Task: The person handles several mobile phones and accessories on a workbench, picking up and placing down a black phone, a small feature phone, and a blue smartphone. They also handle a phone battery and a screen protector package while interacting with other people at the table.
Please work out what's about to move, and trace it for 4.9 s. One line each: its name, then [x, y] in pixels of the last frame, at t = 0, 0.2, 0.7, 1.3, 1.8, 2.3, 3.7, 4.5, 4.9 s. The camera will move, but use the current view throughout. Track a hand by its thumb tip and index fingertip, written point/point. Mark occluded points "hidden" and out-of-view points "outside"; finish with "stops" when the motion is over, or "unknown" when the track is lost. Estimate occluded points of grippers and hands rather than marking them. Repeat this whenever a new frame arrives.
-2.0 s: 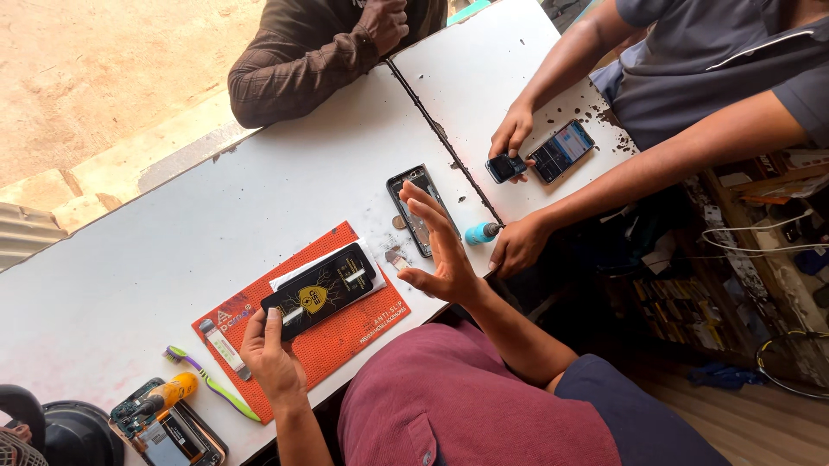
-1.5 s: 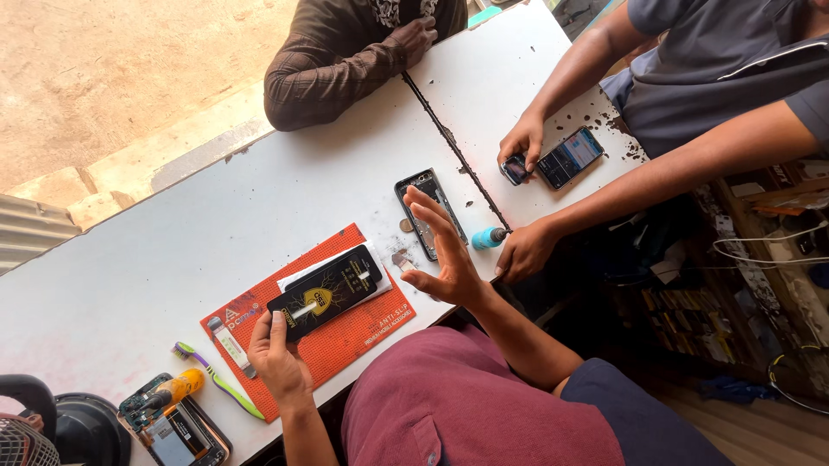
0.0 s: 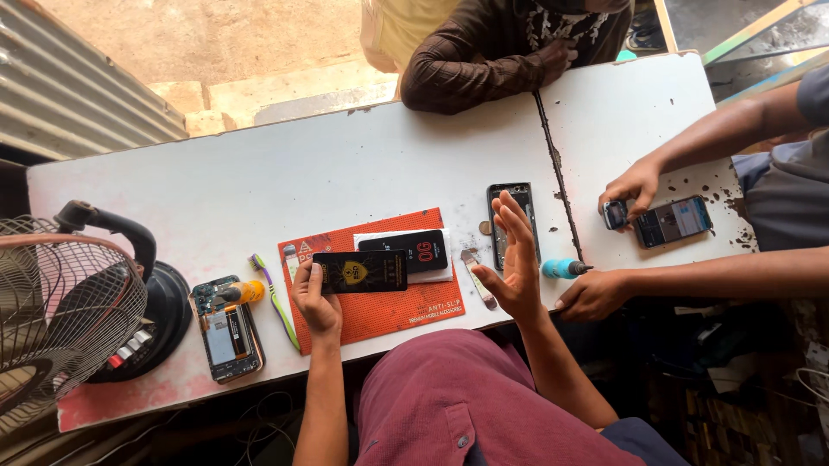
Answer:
black and yellow screen protector backing card: [360, 272] [363, 273] [362, 273] [363, 272] [363, 270] [365, 271] [359, 266] [402, 267] [406, 270]
left hand: [315, 266]/[322, 261] [317, 266]/[324, 262] [317, 267]/[325, 263] [318, 267]/[325, 263] [318, 266]/[326, 261] [318, 267]/[325, 262] [312, 265]/[318, 260] [369, 266]/[379, 260] [364, 269]/[373, 265]
right hand: [474, 268]/[503, 211] [469, 272]/[499, 215] [461, 279]/[486, 221] [457, 280]/[480, 222] [478, 223]/[436, 184] [522, 212]/[441, 156] [458, 96]/outside [416, 298]/[409, 244] [417, 300]/[410, 248]

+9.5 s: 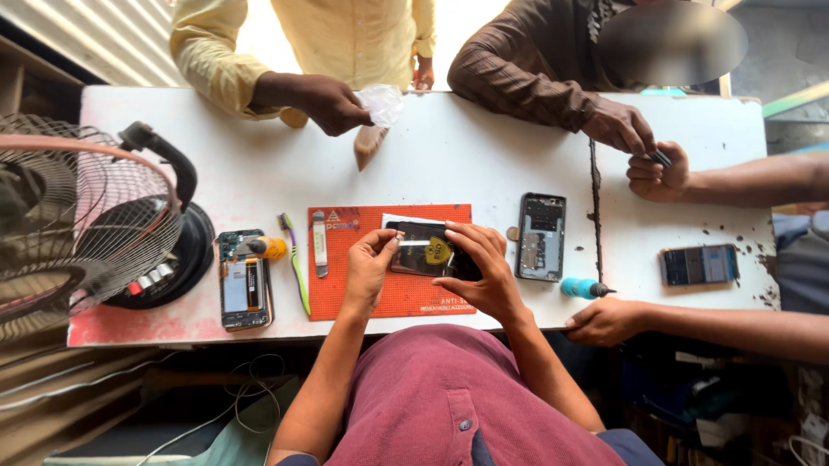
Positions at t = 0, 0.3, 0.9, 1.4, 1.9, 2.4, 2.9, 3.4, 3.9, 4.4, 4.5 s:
black and yellow screen protector backing card: [434, 250] [436, 249] [437, 245] [442, 241] [451, 193] [457, 185] stops
clear black-edged screen protector: hidden hidden [437, 254] [442, 247] [453, 226] [447, 229] [440, 220] stops
left hand: [398, 239]/[403, 234] [401, 238]/[405, 232] [397, 233]/[398, 230] [396, 230]/[397, 225] [408, 185]/[410, 183] [411, 181]/[407, 177] [378, 201]/[377, 196] [373, 208]/[373, 202] [370, 235]/[368, 232] [371, 226]/[366, 235] [377, 231]/[370, 232]
right hand: [435, 289]/[448, 235] [443, 286]/[459, 231] [445, 286]/[463, 231] [453, 281]/[474, 226] [460, 266]/[483, 214] [454, 254]/[476, 205] [438, 250]/[453, 203] stops

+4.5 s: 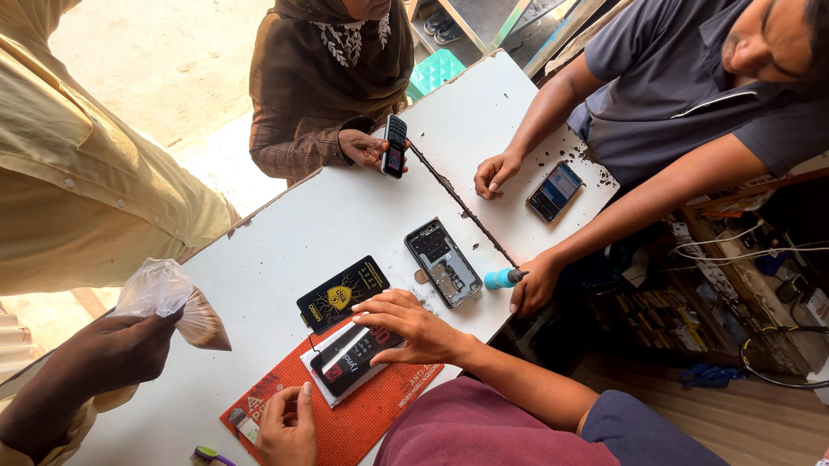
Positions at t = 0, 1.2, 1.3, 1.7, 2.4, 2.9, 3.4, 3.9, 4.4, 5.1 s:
clear black-edged screen protector: [356, 343] [358, 348] [361, 351] [359, 352] [282, 392] [280, 385] [287, 375] [293, 370] [295, 371] [321, 382]
left hand: [306, 387]/[301, 392] [364, 386]/[313, 354] [382, 394]/[333, 345] [371, 396]/[335, 347] [301, 420]/[244, 388] [299, 409]/[242, 385] [304, 403]/[249, 378] [315, 399]/[258, 370] [311, 398]/[256, 371] [322, 405]/[283, 369]
right hand: [373, 367]/[356, 320] [382, 382]/[353, 340] [382, 384]/[353, 345] [381, 392]/[348, 349] [381, 434]/[344, 402] [353, 433]/[314, 403] [351, 418]/[319, 379] [390, 344]/[384, 296] [409, 357]/[395, 322] [361, 394]/[325, 355]

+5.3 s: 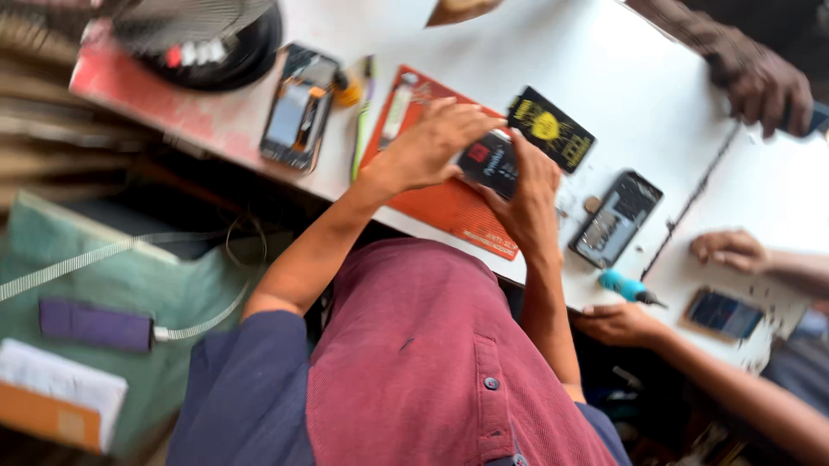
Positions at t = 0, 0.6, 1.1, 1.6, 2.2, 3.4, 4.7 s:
clear black-edged screen protector: [479, 158] [455, 154] [459, 156] [465, 154] [473, 145] [576, 134] [486, 112]
blue-purple smartphone: [96, 325] [96, 325] [96, 325] [96, 325] [63, 251] [640, 15] [627, 35]
white charging cable: [220, 315] [220, 315] [209, 272] [253, 240] [253, 240] hidden hidden
left hand: [461, 172]/[502, 118] [177, 271]/[182, 279] [138, 287]/[137, 291] [135, 278]/[124, 297] [109, 242]/[75, 268] [579, 44]/outside [449, 137]/[487, 73]
right hand: [475, 187]/[515, 130] [452, 190]/[483, 141] [454, 194]/[478, 145] [459, 193]/[486, 144] [466, 179]/[507, 129] [549, 174]/[616, 144] [477, 155]/[520, 84]

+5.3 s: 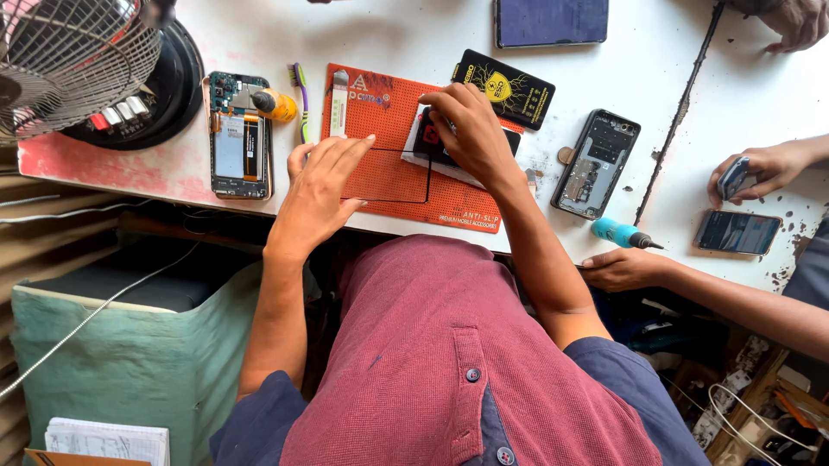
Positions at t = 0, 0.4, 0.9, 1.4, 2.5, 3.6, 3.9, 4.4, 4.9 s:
clear black-edged screen protector: [376, 175] [368, 181] [388, 177] [397, 177] [403, 177] [499, 163] [501, 161] [506, 152] [505, 152]
blue-purple smartphone: [552, 19] [552, 19] [552, 19] [552, 19] [547, 7] outside stops
small plastic bag of tea: outside outside outside outside outside outside [469, 83] [427, 134] [352, 103]
left hand: [364, 205]/[368, 138] [356, 211]/[360, 146] [372, 204]/[382, 141] [382, 204]/[396, 142] [384, 204]/[399, 144] [457, 78]/[419, 48] [460, 96]/[447, 84] [417, 144]/[415, 136] [360, 121]/[351, 131]
right hand: [431, 115]/[424, 99] [421, 120]/[418, 106] [451, 135]/[446, 123] [486, 127]/[486, 108] [522, 50]/outside [502, 203]/[532, 145] [503, 203]/[535, 145] [504, 196]/[542, 138] [501, 197]/[538, 136]

